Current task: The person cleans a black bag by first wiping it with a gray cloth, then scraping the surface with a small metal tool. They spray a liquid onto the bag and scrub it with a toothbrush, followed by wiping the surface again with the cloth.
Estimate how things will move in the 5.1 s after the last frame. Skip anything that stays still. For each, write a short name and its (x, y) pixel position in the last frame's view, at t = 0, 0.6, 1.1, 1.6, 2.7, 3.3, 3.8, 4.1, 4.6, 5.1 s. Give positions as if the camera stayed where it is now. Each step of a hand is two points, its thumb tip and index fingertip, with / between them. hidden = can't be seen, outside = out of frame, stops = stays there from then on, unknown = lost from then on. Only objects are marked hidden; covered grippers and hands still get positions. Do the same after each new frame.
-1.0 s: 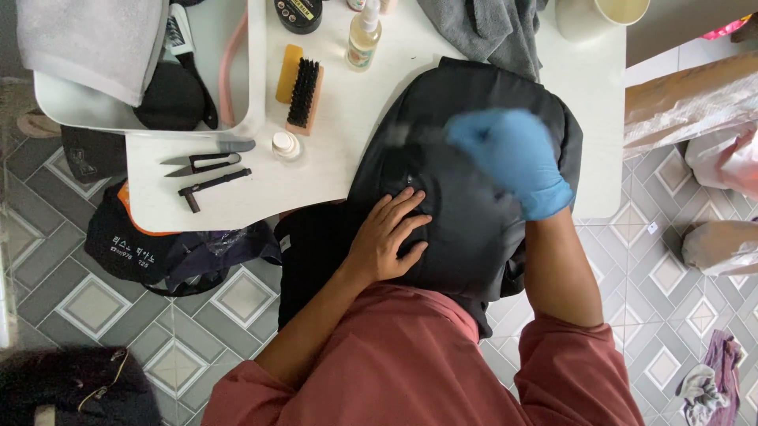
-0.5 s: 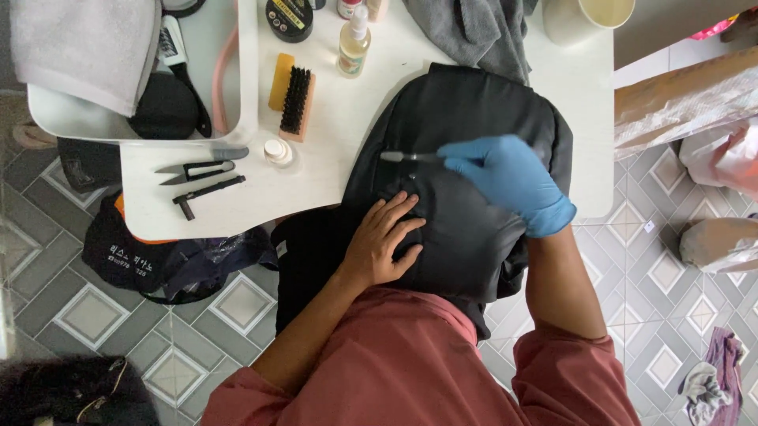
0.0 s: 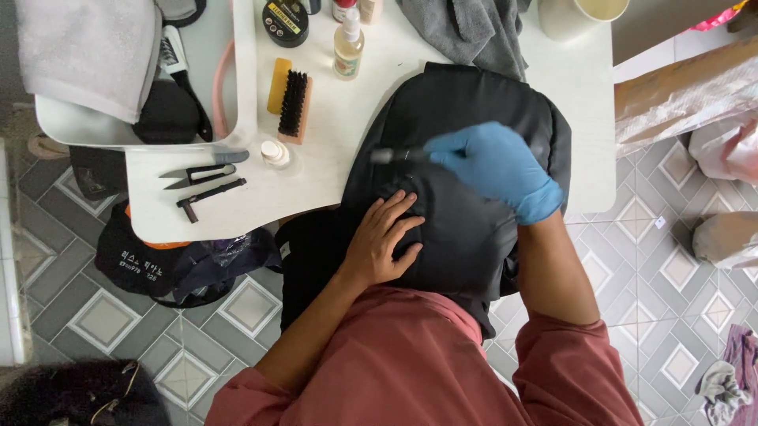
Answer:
toothbrush with gray head: (415, 155) (426, 194) (441, 183) (465, 141) (449, 107) (420, 124) (420, 139) (413, 150) (451, 128) (511, 141)
left hand: (420, 244)/(424, 221) (410, 240)/(415, 231) (415, 214)/(382, 144) (413, 218)/(383, 144) (414, 218)/(384, 146) (412, 217)/(372, 146) (412, 215)/(346, 140) (413, 216)/(345, 140) (412, 217)/(346, 140) (414, 216)/(359, 138)
right hand: (440, 147)/(437, 133) (451, 181)/(449, 169) (466, 191)/(461, 181) (477, 162)/(476, 150) (455, 128)/(453, 116) (442, 117)/(439, 108) (439, 148)/(434, 136) (435, 152)/(430, 139) (465, 146)/(462, 131) (524, 157)/(523, 170)

